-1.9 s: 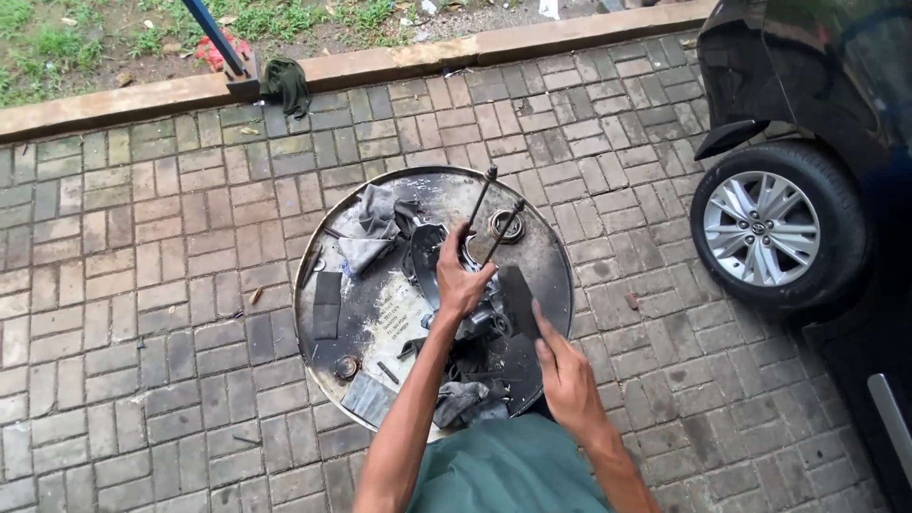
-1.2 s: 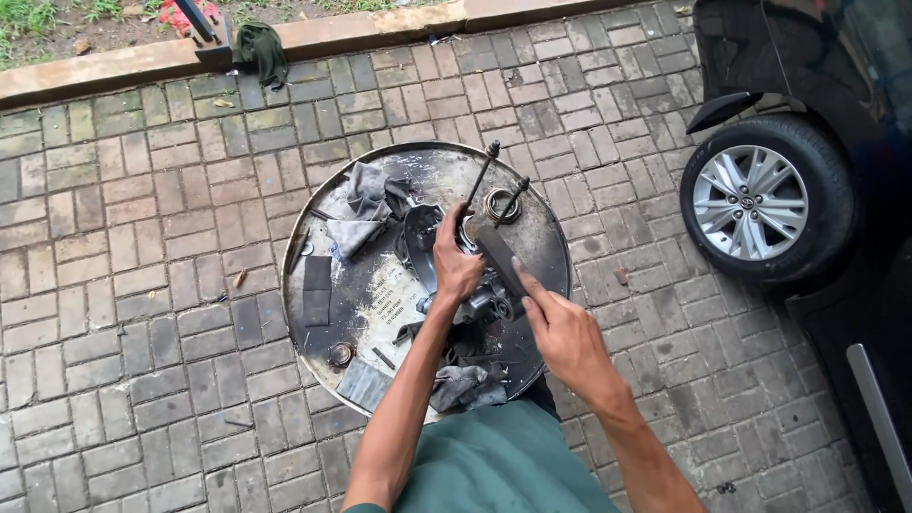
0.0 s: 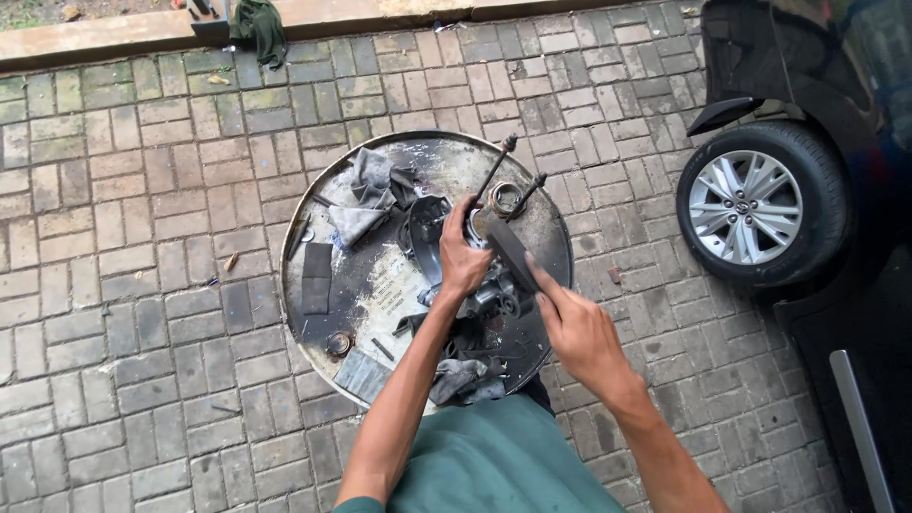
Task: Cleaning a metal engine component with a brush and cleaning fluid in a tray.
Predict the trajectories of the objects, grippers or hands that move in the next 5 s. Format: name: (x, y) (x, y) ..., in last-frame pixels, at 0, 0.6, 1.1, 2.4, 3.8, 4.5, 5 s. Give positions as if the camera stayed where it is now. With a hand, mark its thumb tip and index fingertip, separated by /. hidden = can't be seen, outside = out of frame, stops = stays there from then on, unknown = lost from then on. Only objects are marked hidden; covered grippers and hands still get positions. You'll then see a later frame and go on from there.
black scrub brush: (513, 258) (525, 270) (515, 257) (542, 288) (536, 295) (507, 246) (564, 254)
right hand: (539, 299)/(533, 254) (552, 307)/(537, 268) (543, 296)/(525, 261) (572, 329)/(552, 287) (557, 336)/(551, 293) (535, 284)/(518, 247) (588, 296)/(581, 255)

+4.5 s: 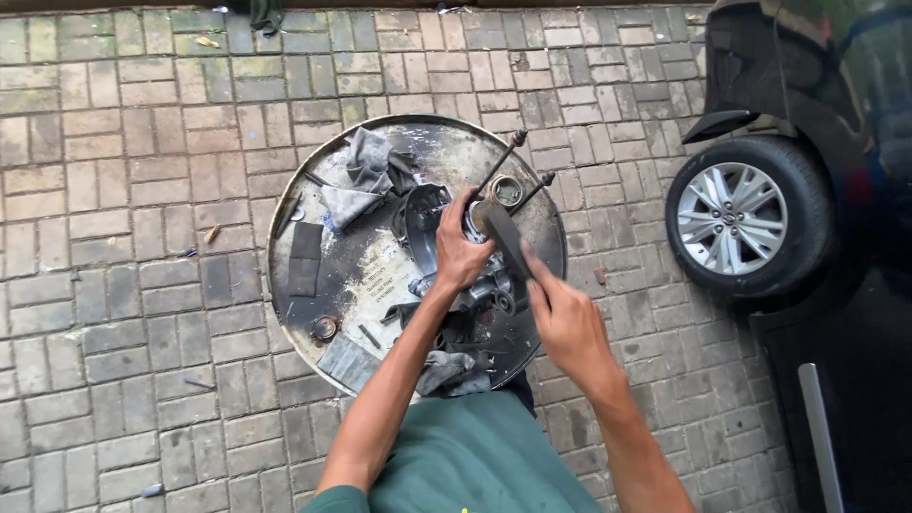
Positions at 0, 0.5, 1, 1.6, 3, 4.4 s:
black scrub brush: (509, 242) (566, 255) (514, 251) (511, 249) (485, 248) (500, 236)
left hand: (491, 243)/(477, 191) (494, 239)/(478, 188) (504, 229)/(473, 182) (500, 235)/(478, 189) stops
right hand: (535, 284)/(520, 244) (588, 299)/(583, 256) (535, 296)/(532, 252) (540, 291)/(525, 254) (513, 282)/(497, 249) (529, 276)/(517, 237)

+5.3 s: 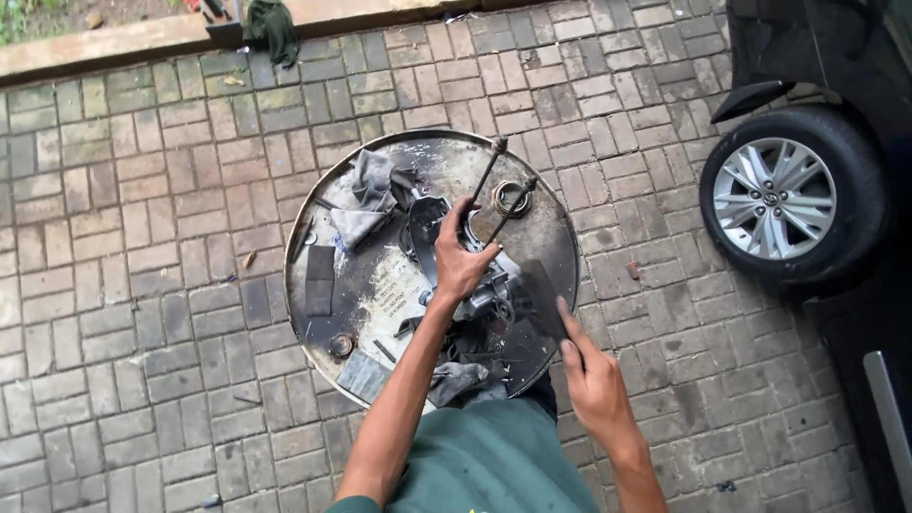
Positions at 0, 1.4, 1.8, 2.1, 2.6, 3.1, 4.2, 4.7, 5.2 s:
black scrub brush: (544, 301) (536, 305) (524, 269) (535, 285) (533, 326) (531, 308) (504, 256) (529, 298) (543, 317)
right hand: (574, 348)/(561, 307) (563, 350)/(550, 310) (553, 314)/(539, 273) (557, 326)/(555, 282) (554, 371)/(552, 328) (554, 352)/(552, 306) (532, 296)/(518, 256) (549, 339)/(545, 295) (566, 361)/(562, 317)

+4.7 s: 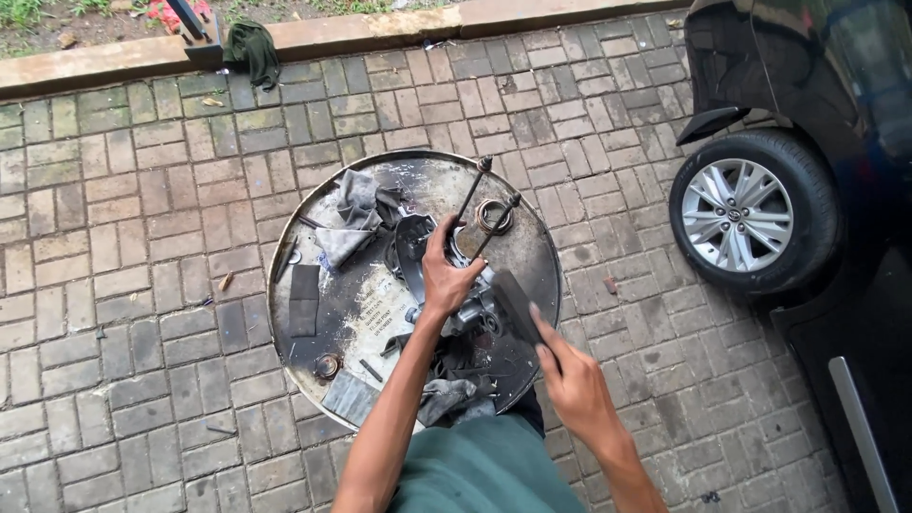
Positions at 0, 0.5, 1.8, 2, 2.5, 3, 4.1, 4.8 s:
black scrub brush: (517, 311) (532, 329) (512, 312) (531, 356) (516, 321) (507, 289) (526, 295) (507, 274)
metal engine casing with two long studs: (446, 279) (448, 279) (446, 282) (451, 283) (449, 284) (449, 287) (466, 280) (463, 281)
left hand: (478, 258)/(451, 212) (478, 258)/(453, 212) (482, 256)/(452, 213) (480, 257)/(453, 211) (482, 258)/(453, 212) (494, 260)/(455, 214) (489, 253)/(459, 210) (498, 256)/(457, 213)
right hand: (539, 350)/(533, 307) (556, 372)/(550, 329) (523, 348)/(521, 304) (540, 386)/(538, 350) (530, 358)/(526, 311) (531, 325)/(524, 274) (554, 325)/(542, 285) (537, 305)/(523, 265)

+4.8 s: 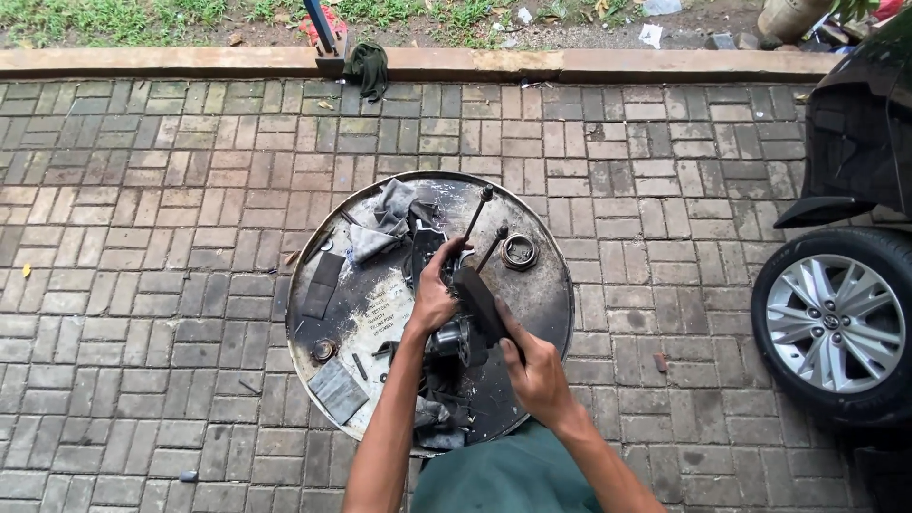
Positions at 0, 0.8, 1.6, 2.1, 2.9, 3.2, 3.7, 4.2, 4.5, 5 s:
black scrub brush: (482, 305) (501, 343) (494, 358) (491, 325) (500, 378) (486, 309) (489, 351) (507, 376) (472, 324) (504, 331)
right hand: (503, 344)/(501, 301) (520, 385)/(523, 341) (510, 400)/(514, 356) (506, 366)/(511, 322) (518, 418)/(520, 374) (501, 351)/(504, 307) (507, 390)/(507, 346) (526, 412)/(525, 372) (495, 361)/(492, 319) (519, 369)/(523, 327)

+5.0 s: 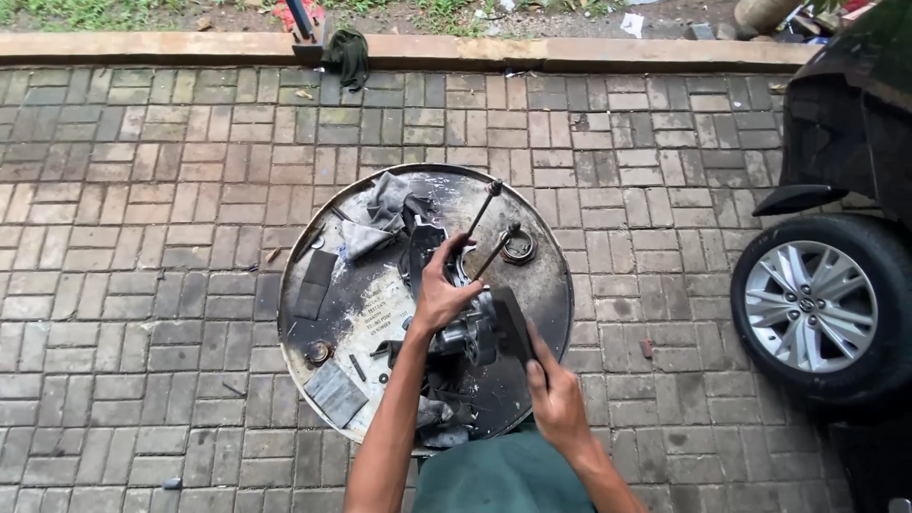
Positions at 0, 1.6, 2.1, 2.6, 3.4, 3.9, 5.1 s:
black scrub brush: (513, 328) (511, 356) hidden hidden (548, 345) (522, 345) (583, 339)
right hand: (531, 367)/(532, 324) (533, 353)/(559, 351) (862, 509)/outside unknown

